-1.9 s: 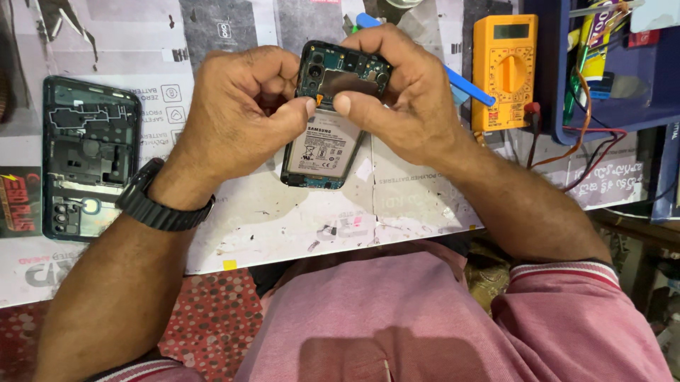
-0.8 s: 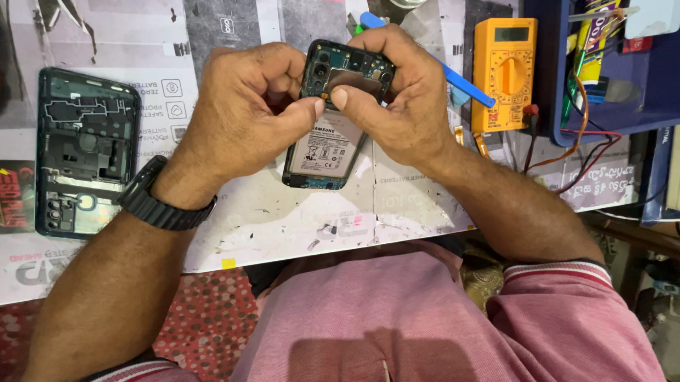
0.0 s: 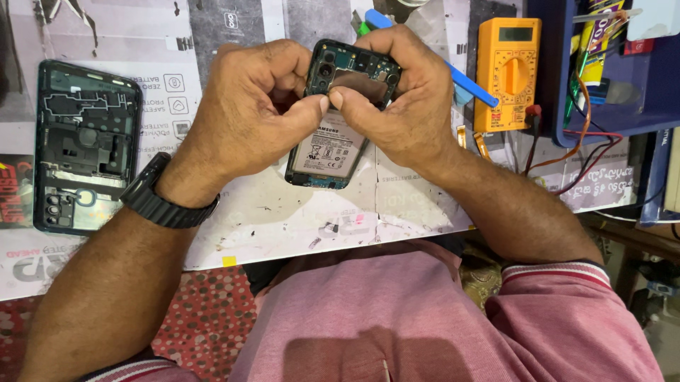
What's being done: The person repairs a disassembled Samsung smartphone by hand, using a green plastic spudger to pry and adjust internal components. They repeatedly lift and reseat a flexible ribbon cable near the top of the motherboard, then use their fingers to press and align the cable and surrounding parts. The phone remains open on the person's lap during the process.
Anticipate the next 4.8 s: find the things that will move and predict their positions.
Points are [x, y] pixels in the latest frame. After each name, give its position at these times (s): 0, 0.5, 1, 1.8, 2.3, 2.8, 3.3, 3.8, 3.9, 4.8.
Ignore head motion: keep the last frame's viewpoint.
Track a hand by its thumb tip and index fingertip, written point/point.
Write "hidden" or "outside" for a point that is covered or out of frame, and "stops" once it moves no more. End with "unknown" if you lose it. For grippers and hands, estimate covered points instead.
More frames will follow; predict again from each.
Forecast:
orange ribbon cable connector: [328, 97] [325, 97] [325, 101] hidden hidden hidden [319, 114] [322, 113] [322, 113] hidden
left hand: [319, 99]/[317, 93] [321, 101]/[311, 99] [313, 102]/[301, 103] [316, 103]/[297, 108] [315, 108]/[298, 113] [312, 104]/[287, 112] [308, 116]/[299, 109] [308, 117]/[308, 106] [308, 117]/[309, 107] [313, 111]/[304, 107]
right hand: [338, 93]/[356, 65] [337, 95]/[350, 66] [336, 96]/[349, 72] [336, 98]/[349, 77] [336, 104]/[353, 87] [336, 103]/[351, 84] [336, 107]/[351, 85] [337, 105]/[352, 84] stops

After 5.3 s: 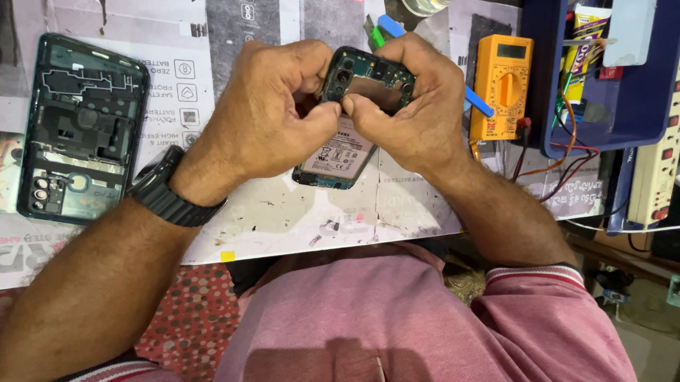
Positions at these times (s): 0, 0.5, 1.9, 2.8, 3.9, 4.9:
right hand: [352, 100]/[377, 85] [357, 103]/[371, 82] [356, 105]/[375, 91] [354, 103]/[378, 86] [368, 109]/[378, 93] [354, 105]/[375, 85]

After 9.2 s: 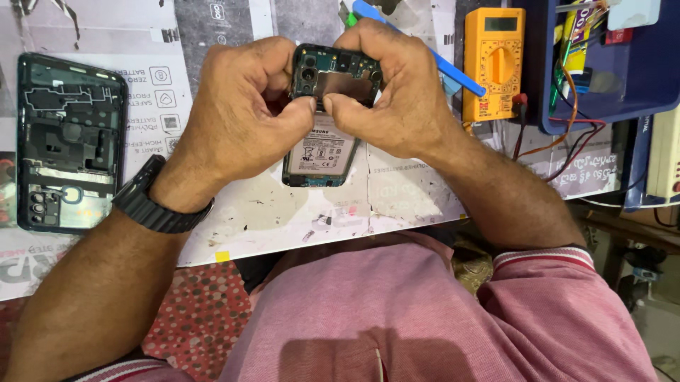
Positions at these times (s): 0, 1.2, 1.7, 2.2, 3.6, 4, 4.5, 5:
orange ribbon cable connector: [318, 102] [321, 111] [320, 111] [321, 112] [321, 114] [324, 115] [323, 115] hidden
left hand: [305, 99]/[274, 103] [301, 113]/[285, 104] [311, 116]/[291, 107] [311, 120]/[294, 108] [313, 120]/[297, 105] stops

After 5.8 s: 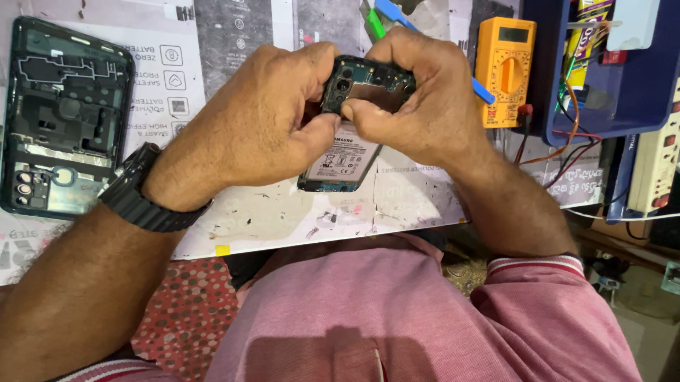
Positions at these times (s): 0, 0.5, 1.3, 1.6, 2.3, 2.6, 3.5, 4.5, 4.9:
opened Samsung smartphone: [354, 124] [355, 123] [354, 125] [354, 125] [358, 125] [356, 124] [355, 131] [369, 127] [369, 123]
left hand: [330, 118]/[324, 99] [330, 119]/[323, 99] [334, 116]/[322, 101] [335, 116]/[324, 100] [333, 119]/[332, 86] [333, 116]/[324, 86] [335, 118]/[349, 83] [344, 125]/[358, 71] [346, 122]/[364, 71]
right hand: [352, 107]/[375, 89] [354, 105]/[377, 87] [354, 107]/[372, 88] [352, 105]/[370, 86] [358, 111]/[370, 80] [358, 115]/[368, 81] [357, 107]/[365, 67] [365, 122]/[378, 70] [364, 124]/[376, 71]

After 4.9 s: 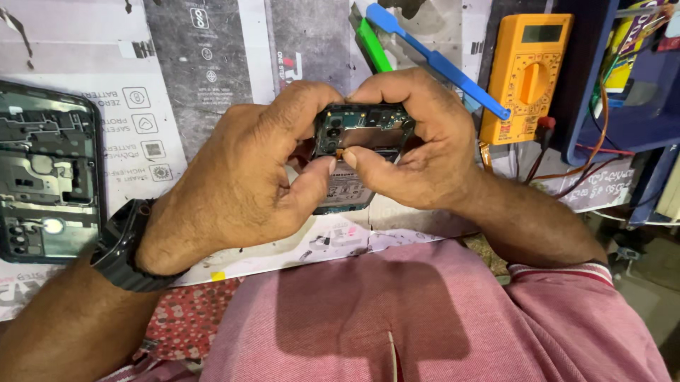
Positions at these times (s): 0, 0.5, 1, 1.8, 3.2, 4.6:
left hand: [328, 162]/[343, 110] [328, 163]/[341, 115] [332, 157]/[336, 117] [336, 151]/[340, 120] [327, 151]/[329, 109] [322, 161]/[330, 111]

